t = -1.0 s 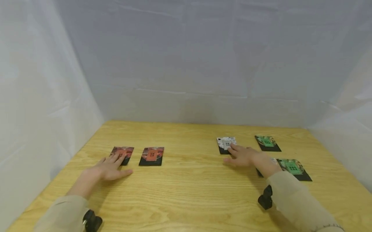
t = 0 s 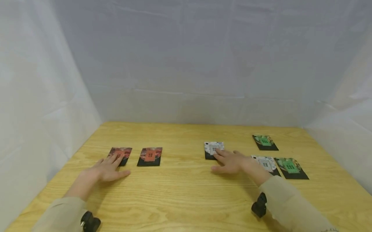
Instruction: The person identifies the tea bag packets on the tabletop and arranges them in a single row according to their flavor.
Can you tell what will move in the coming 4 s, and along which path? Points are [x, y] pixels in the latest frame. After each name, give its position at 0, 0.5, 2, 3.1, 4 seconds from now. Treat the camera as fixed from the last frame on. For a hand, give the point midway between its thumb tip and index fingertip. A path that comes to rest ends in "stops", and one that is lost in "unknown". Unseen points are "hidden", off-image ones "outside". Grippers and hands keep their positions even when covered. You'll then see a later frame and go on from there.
white tea bag packet: [214, 151] [205, 155] hidden [182, 156] [182, 156]
right hand: [207, 159] [198, 163] unknown

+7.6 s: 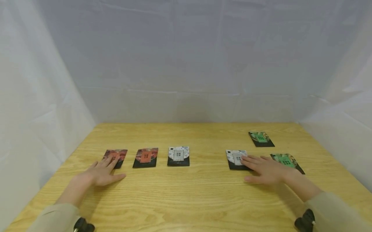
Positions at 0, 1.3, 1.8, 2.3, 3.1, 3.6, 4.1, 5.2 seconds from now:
white tea bag packet: [238, 160] [215, 157] [208, 156] stops
green tea bag packet: [262, 139] [262, 139] [262, 139] [262, 139] [261, 138] [260, 139] [257, 141] [248, 151]
right hand: [237, 167] [211, 164] [205, 163] [222, 153] [247, 140] [249, 142] [247, 146] [239, 157]

